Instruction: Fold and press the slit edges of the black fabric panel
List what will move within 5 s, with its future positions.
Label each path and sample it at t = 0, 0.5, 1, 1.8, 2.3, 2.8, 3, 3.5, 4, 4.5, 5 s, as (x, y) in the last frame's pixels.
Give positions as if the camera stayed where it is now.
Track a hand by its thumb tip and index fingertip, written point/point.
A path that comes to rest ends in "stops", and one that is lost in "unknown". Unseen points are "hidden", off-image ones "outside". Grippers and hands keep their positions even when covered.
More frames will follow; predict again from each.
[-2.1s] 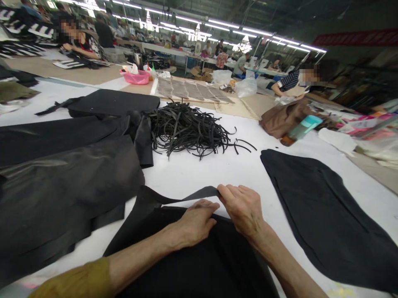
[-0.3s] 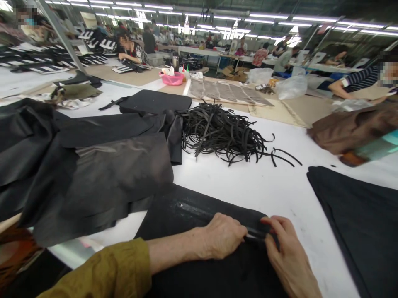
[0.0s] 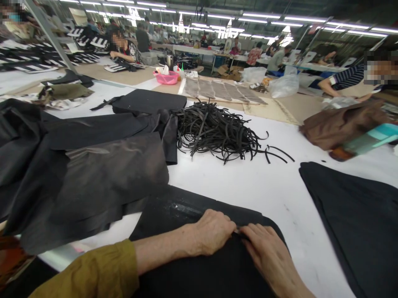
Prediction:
black fabric panel with slit: (204, 251) (202, 251) (205, 251) (207, 252) (207, 250) (207, 251) (206, 253) (208, 256) (212, 258) (211, 253) (208, 250)
left hand: (228, 235)/(226, 236) (181, 210)/(187, 210) (183, 208)/(188, 205) (202, 214)/(204, 220) (199, 217)/(203, 218) (198, 223)/(205, 222) (200, 226)/(209, 221) (200, 230)/(214, 221) (200, 229)/(215, 221) (199, 222)/(212, 213) (198, 224)/(213, 214)
right hand: (246, 239)/(241, 237) (251, 235)/(247, 242) (217, 223)/(214, 228) (219, 220)/(214, 221) (220, 226)/(214, 221) (219, 230)/(213, 224) (222, 230)/(215, 223) (248, 243)/(238, 234) (269, 255)/(255, 241) (283, 251)/(266, 240) (280, 247)/(266, 235)

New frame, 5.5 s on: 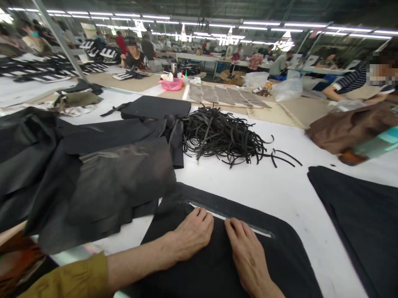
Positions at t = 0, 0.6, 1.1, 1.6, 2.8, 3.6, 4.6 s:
black fabric panel with slit: (218, 249) (217, 250) (219, 253) (218, 252) (217, 260) (210, 248) (213, 248)
left hand: (206, 230)/(211, 223) (188, 219)/(192, 219) (180, 207)/(189, 209) (180, 218)/(190, 214) (180, 208)/(188, 207) (189, 203)/(193, 207) (192, 201)/(194, 205)
right hand: (236, 237)/(225, 221) (236, 238)/(225, 221) (239, 234)/(229, 222) (208, 225)/(200, 213) (283, 259)/(269, 246) (203, 211)/(200, 210) (222, 214)/(216, 209)

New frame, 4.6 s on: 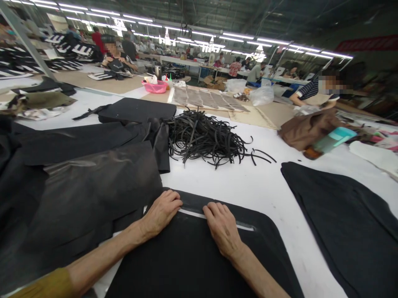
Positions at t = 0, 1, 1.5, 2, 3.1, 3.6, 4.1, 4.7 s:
left hand: (180, 205)/(182, 209) (182, 202)/(183, 207) (181, 201)/(182, 207) (179, 202)/(181, 206) (195, 224)/(211, 212) (173, 216)/(182, 206) (193, 222)/(202, 208) (203, 224)/(217, 214)
right hand: (210, 215)/(204, 211) (228, 214)/(227, 220) (228, 213)/(227, 218) (230, 211)/(228, 216) (231, 211)/(227, 214) (231, 213)/(227, 217) (227, 209)/(223, 212) (244, 220)/(236, 207)

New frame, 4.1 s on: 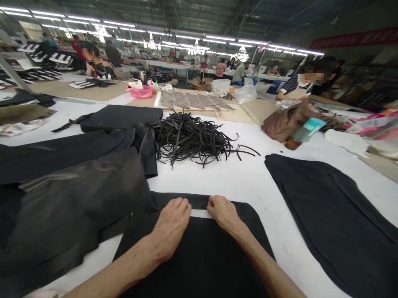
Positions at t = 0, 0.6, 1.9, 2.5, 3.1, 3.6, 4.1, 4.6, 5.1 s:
black fabric panel with slit: (190, 250) (194, 248) (192, 249) (193, 248) (194, 247) (194, 247) (196, 249) (198, 246) (200, 237)
left hand: (179, 222)/(188, 207) (190, 223)/(204, 211) (199, 224)/(209, 212) (208, 221)/(227, 213) (207, 225)/(230, 214) (211, 223)/(230, 213) (186, 218)/(198, 208) (201, 227)/(201, 209) (198, 243)/(196, 214)
right hand: (213, 205)/(210, 209) (228, 213)/(220, 202) (237, 213)/(233, 214) (237, 213)/(233, 213) (239, 206)/(238, 205) (237, 214)/(238, 212) (238, 214)/(242, 214) (252, 209)/(242, 203) (205, 216)/(198, 206)

